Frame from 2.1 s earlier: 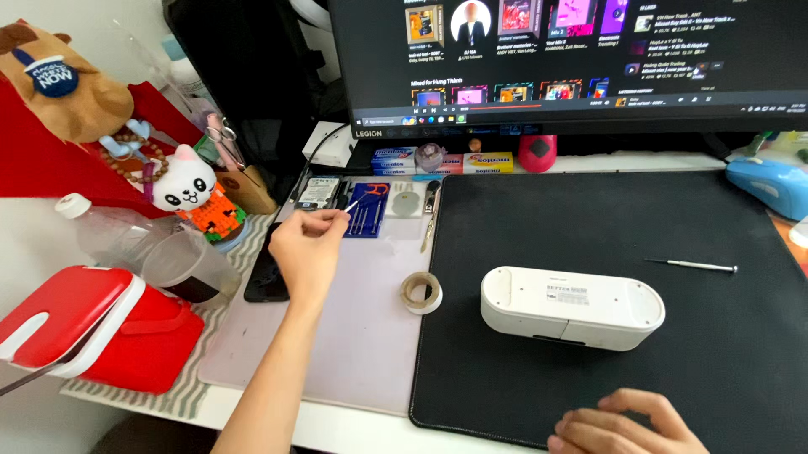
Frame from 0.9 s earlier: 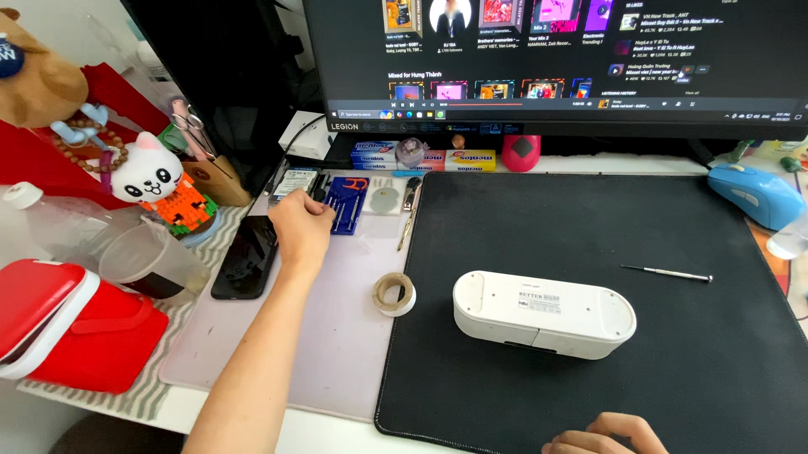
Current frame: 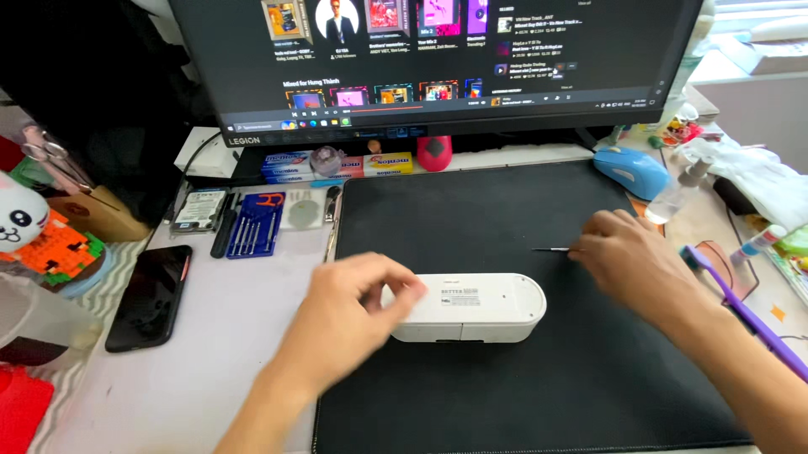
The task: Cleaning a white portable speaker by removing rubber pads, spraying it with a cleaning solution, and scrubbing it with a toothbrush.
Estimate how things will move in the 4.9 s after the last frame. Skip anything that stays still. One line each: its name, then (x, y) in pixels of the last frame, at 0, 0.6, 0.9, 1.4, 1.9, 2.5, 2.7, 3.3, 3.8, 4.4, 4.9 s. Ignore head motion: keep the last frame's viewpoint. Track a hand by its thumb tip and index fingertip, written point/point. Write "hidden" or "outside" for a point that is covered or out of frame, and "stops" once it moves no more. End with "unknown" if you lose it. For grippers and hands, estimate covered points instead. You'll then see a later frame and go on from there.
small silver screwdriver: (562, 250) (509, 263) (440, 269) (255, 224) (264, 227) hidden hidden hidden hidden hidden hidden
plain gray rubber pad: (303, 213) (303, 213) (303, 213) (303, 213) (303, 213) (303, 213) (305, 209) (323, 226) (481, 321) (382, 284) (392, 299)
left hand: (416, 289)/(418, 298) (490, 308)/(488, 277) (442, 305)/(442, 280) (263, 228)/(257, 227) (262, 229)/(258, 227) (306, 234)/(307, 213) (303, 224)/(303, 217) (304, 225)/(310, 222) (462, 335)/(461, 325) (359, 297)/(363, 281) (363, 319)/(373, 302)
right hand: (570, 256)/(566, 244) (515, 268)/(510, 279) (493, 292)/(484, 298) (512, 302)/(501, 307) (528, 309)/(515, 312) (543, 310)/(529, 314) (547, 310)/(534, 317) (542, 310)/(529, 317) (519, 330)/(506, 328) (520, 323)/(506, 317) (534, 319)/(519, 307)

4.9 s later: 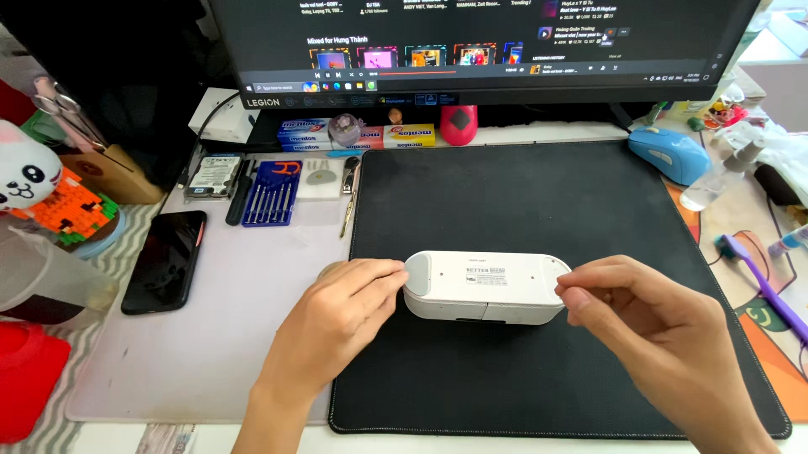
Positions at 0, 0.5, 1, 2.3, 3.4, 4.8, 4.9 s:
white portable speaker: (486, 286) (488, 286) (485, 286) (485, 286) (468, 294) (487, 290) (483, 288)
gray rubber pad with yellow sticker: (321, 177) (321, 177) (321, 177) (321, 177) (321, 177) (485, 238) (539, 236)
left hand: (390, 292)/(402, 276) (424, 296)/(423, 245) (421, 295)/(418, 244) (430, 290)/(433, 262) (412, 285)/(431, 257) stops
right hand: (574, 301)/(557, 288) (578, 293)/(561, 284) (576, 293)/(561, 281) (560, 279)/(553, 273) (331, 174)/(333, 182) (485, 237)/(466, 234) (545, 236)/(530, 212)

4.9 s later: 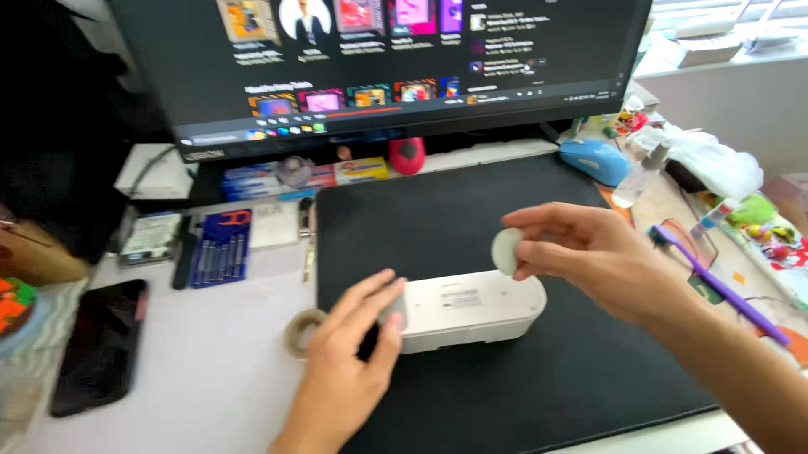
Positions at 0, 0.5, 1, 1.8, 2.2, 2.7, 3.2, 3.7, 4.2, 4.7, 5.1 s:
white portable speaker: (465, 310) (491, 290) (466, 290) (472, 296) (470, 298) (468, 295) (480, 298) (482, 296) (468, 302) (474, 331) (477, 349)
plain gray rubber pad: (395, 311) (395, 307) (395, 302) (395, 302) (395, 302) (395, 302) (395, 302) (395, 302) (399, 320) (402, 341) (403, 385)
gray rubber pad with yellow sticker: (508, 251) (541, 265) (544, 289) (532, 285) (527, 297) (524, 300) (524, 296) (523, 296) (523, 296) (547, 328) (554, 367)
left hand: (397, 317)/(407, 282) (494, 294)/(491, 269) (549, 292)/(534, 295) (525, 324)/(507, 261) (525, 324)/(511, 264) (534, 314)/(514, 252) (535, 305)/(527, 268) (534, 299)/(522, 274) (499, 294)/(494, 252) (433, 352)/(406, 310) (438, 399)/(411, 309)
right hand: (514, 251)/(495, 229) (564, 270)/(561, 260) (569, 298)/(558, 292) (533, 289)/(524, 266) (525, 299)/(513, 285) (519, 288)/(520, 280) (538, 273)/(513, 280) (525, 279)/(534, 289) (537, 273)/(518, 275) (548, 337)/(521, 300) (536, 400)/(511, 299)

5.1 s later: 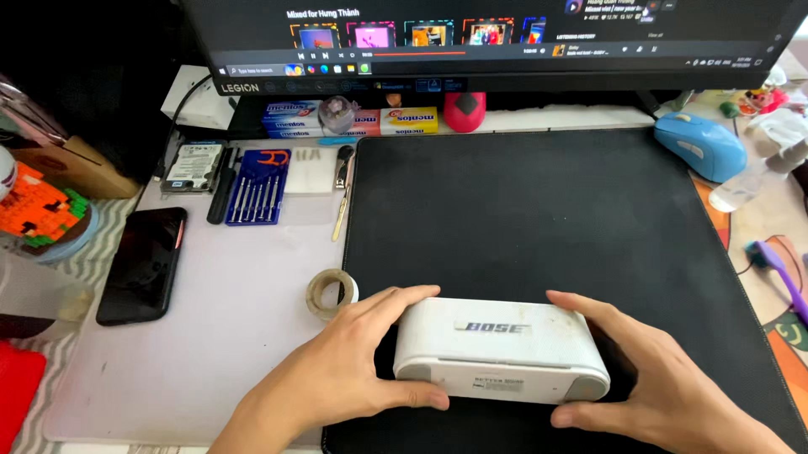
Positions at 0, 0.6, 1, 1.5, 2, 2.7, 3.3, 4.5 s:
white portable speaker: (500, 349) (495, 367) (501, 349) (517, 329) (514, 343) (514, 343) (513, 347) (519, 343)
plain gray rubber pad: (413, 373) (419, 352) (423, 337) (429, 317) (430, 338) (430, 338) (431, 345) (437, 348)
gray rubber pad with yellow sticker: (585, 390) (596, 369) (604, 355) (615, 336) (611, 352) (610, 355) (608, 371) (609, 348)
left hand: (446, 401)/(436, 293) (434, 423)/(439, 334) (448, 401)/(443, 314) (461, 342)/(443, 284) (456, 361)/(443, 295) (453, 364)/(442, 292) (456, 373)/(448, 296) (437, 321)/(447, 302)
right hand: (554, 413)/(551, 298) (545, 429)/(535, 311) (558, 399)/(563, 299) (618, 367)/(569, 284) (597, 378)/(567, 289) (608, 364)/(566, 295) (605, 350)/(565, 308) (604, 336)/(560, 297)

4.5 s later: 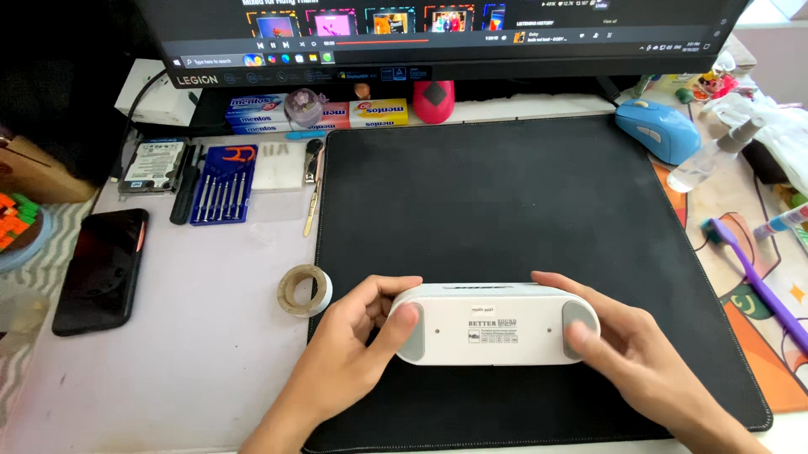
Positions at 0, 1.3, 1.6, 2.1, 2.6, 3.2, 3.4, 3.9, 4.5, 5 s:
white portable speaker: (492, 325) (490, 328) (490, 330) (489, 354) (487, 365) (487, 395) (485, 398) (479, 407) (460, 399) (482, 358)
plain gray rubber pad: (412, 335) (406, 330) (406, 330) hidden hidden (360, 398) (358, 393) (352, 380) (345, 364) (401, 266)
gray rubber pad with yellow sticker: (577, 324) (579, 335) (576, 336) hidden hidden (612, 394) (609, 399) (596, 411) (603, 451) (579, 448)
left hand: (411, 308)/(421, 289) (448, 359)/(431, 285) (427, 336)/(429, 286) (436, 403)/(428, 289) (451, 420)/(438, 332) (423, 392)/(436, 350) (365, 402)/(386, 362) (367, 447)/(371, 386) (492, 271)/(481, 276) (409, 205)/(396, 301)
right hand: (572, 312)/(531, 279) (548, 348)/(530, 286) (579, 332)/(529, 282) (552, 403)/(530, 298) (547, 415)/(532, 330) (644, 442)/(553, 309) (642, 436)/(561, 319) (658, 443)/(558, 325) outside/(546, 374) outside/(565, 414)

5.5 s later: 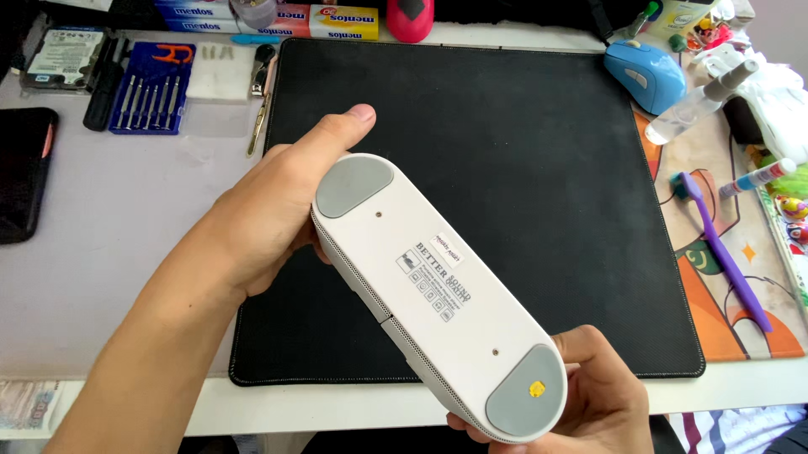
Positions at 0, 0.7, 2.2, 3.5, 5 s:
white portable speaker: (437, 296) (438, 290) (459, 191) (458, 217) (455, 207)
small clear spray bottle: (694, 107) (694, 107) (694, 107) (681, 161) (608, 254)
left hand: (370, 109)/(350, 225) (369, 101)/(360, 224) (420, 244)/(353, 35) (428, 274)/(402, 180) (444, 271)/(410, 175)
right hand: (505, 430)/(522, 356) (498, 423)/(513, 345) (515, 237)/(574, 101) (696, 130)/(681, 160) (594, 230)/(603, 172)

